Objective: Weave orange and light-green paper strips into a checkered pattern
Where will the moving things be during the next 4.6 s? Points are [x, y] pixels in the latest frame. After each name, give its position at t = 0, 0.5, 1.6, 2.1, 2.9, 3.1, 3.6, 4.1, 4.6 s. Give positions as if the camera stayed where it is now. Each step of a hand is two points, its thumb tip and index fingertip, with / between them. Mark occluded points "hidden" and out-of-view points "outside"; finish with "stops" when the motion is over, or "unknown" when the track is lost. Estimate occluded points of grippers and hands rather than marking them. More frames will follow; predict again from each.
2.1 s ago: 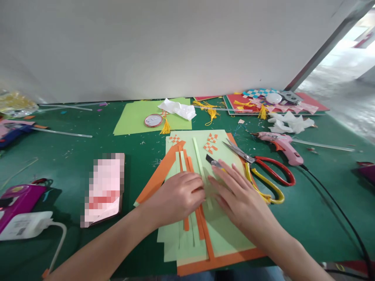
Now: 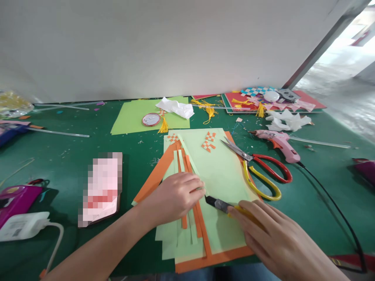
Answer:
yellow utility knife: [240, 212] [246, 208] [242, 212] [239, 206] [237, 208] [236, 209] [234, 205] [231, 194] [228, 183]
left hand: [198, 195]/[205, 192] [206, 200]/[207, 194] [206, 200]/[205, 198] [207, 202]/[204, 199] [206, 202]/[204, 200] [208, 203]/[204, 200] stops
right hand: [248, 227]/[232, 216] [257, 222]/[238, 210] [249, 226]/[232, 215] [246, 220]/[230, 208] [243, 223]/[226, 206] [243, 225]/[226, 209] [240, 220]/[225, 203] [234, 204]/[222, 191] [228, 191]/[217, 179]

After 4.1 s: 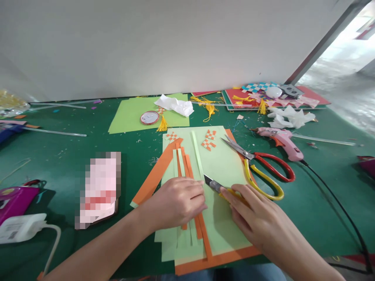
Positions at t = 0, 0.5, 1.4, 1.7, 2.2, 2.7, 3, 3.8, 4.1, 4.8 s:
yellow utility knife: [232, 194] [229, 183] [234, 194] [234, 196] [233, 200] [232, 198] [230, 195] [226, 181] [228, 187] [230, 199]
light-green paper strip: [200, 165] [200, 164] [203, 169] [202, 169] [201, 174] [201, 175] [201, 175] [201, 174] [202, 182] [204, 198]
left hand: [208, 205]/[203, 203] [208, 207]/[203, 203] [205, 194]/[207, 165] [208, 199]/[209, 171] [210, 198]/[204, 183] [211, 198]/[201, 188] [211, 197]/[202, 187] [211, 197]/[202, 186] [215, 205]/[205, 194] [207, 200]/[201, 168]
right hand: [235, 205]/[222, 192] [229, 191]/[218, 179] [236, 204]/[222, 191] [237, 208]/[223, 192] [238, 214]/[222, 197] [235, 210]/[222, 194] [234, 205]/[220, 190] [227, 188]/[216, 176] [230, 198]/[217, 184] [237, 210]/[220, 195]

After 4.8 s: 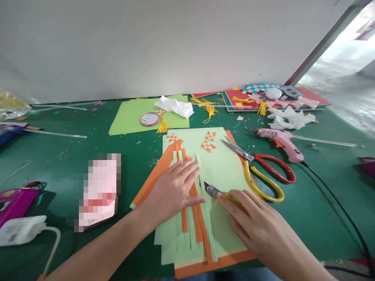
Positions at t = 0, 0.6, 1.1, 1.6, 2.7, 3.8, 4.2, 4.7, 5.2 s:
yellow utility knife: [230, 201] [229, 195] [226, 186] [226, 181] [227, 190] [224, 174] [243, 157] [252, 157] [252, 157]
light-green paper strip: [204, 200] [205, 200] [204, 199] [205, 198] [207, 216] [206, 215] [205, 215] [204, 206] hidden
left hand: [207, 202]/[201, 170] [208, 202]/[203, 172] [208, 202]/[202, 175] [207, 203]/[202, 176] [210, 210]/[198, 178] [211, 209]/[198, 178] [197, 183]/[195, 174] [174, 161]/[181, 157] [183, 172]/[190, 170]
right hand: [237, 212]/[220, 197] [232, 206]/[219, 191] [229, 195]/[217, 183] [227, 189]/[216, 178] [231, 200]/[218, 188] [226, 182]/[217, 171] [245, 162]/[238, 150] [226, 204]/[216, 187] unknown

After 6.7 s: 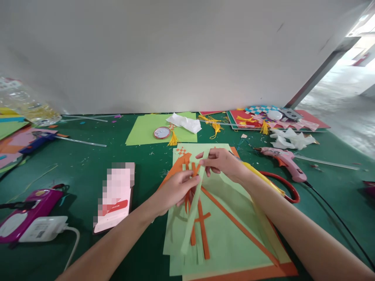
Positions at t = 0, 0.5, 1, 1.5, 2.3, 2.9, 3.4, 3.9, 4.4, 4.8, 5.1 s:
light-green paper strip: [196, 195] [202, 206] [198, 206] [211, 170] [210, 177] [201, 179] [200, 178] [198, 173] [195, 169] [194, 162] [201, 174]
short orange paper strip: [189, 202] [187, 199] [191, 191] [193, 187] [194, 192] stops
right hand: [198, 164]/[196, 160] [194, 172]/[190, 157] [197, 165]/[195, 150] [213, 144]/[221, 124] [212, 141]/[205, 146] [215, 156]/[200, 167] [201, 168]/[202, 159] [197, 178]/[204, 183] [196, 179]/[203, 187] [208, 171]/[208, 177] [207, 175]/[205, 181]

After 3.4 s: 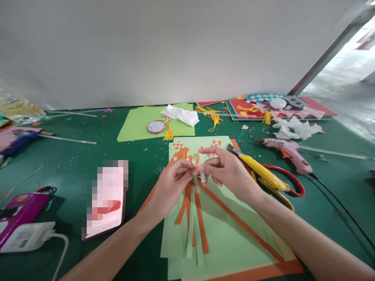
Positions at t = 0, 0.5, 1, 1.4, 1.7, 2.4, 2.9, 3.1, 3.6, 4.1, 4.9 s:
light-green paper strip: [197, 176] [195, 170] [191, 166] [191, 158] [198, 172] [201, 191] [198, 191] [198, 191] [198, 191] [200, 191] [200, 182]
left hand: [198, 169]/[195, 171] [197, 168]/[196, 170] [191, 163]/[191, 166] [183, 159]/[175, 157] [198, 176]/[203, 168] [203, 174]/[217, 185] [201, 171]/[210, 186] [201, 171]/[212, 185] [203, 170]/[206, 184] [203, 170]/[207, 182] [206, 176]/[216, 185]
right hand: [198, 165]/[200, 155] [194, 177]/[202, 181] [193, 178]/[200, 186] [206, 167]/[206, 175] [206, 172]/[203, 179] [203, 175]/[212, 180] [203, 177]/[209, 177] [203, 175]/[208, 178] [204, 176]/[207, 180] [203, 174]/[205, 178] [202, 170]/[211, 177]

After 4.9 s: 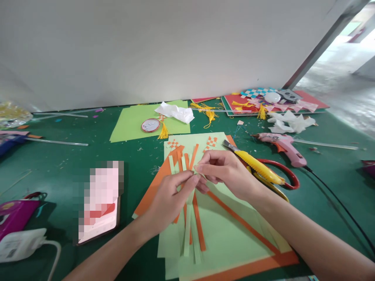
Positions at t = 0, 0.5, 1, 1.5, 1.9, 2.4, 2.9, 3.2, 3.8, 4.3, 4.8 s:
light-green paper strip: [194, 181] [199, 175] [202, 175] [200, 172] [200, 169] [200, 168] [200, 168] [200, 168] [198, 194] [193, 195] [197, 179]
left hand: [200, 175]/[210, 183] [203, 179]/[207, 195] [204, 181]/[208, 198] [205, 178]/[200, 198] [198, 176]/[199, 192] [198, 176]/[200, 190] [200, 177]/[202, 188] [200, 177]/[202, 191] [197, 174]/[207, 186] [197, 174]/[202, 185] [200, 178]/[207, 193]
right hand: [195, 169]/[205, 175] [205, 156]/[212, 163] [211, 148]/[221, 154] [215, 143]/[226, 151] [215, 142]/[226, 150] [217, 140]/[228, 149] [220, 138]/[233, 149] [219, 138]/[231, 149] [199, 174]/[204, 179] [199, 171]/[200, 174] [200, 165]/[204, 171]

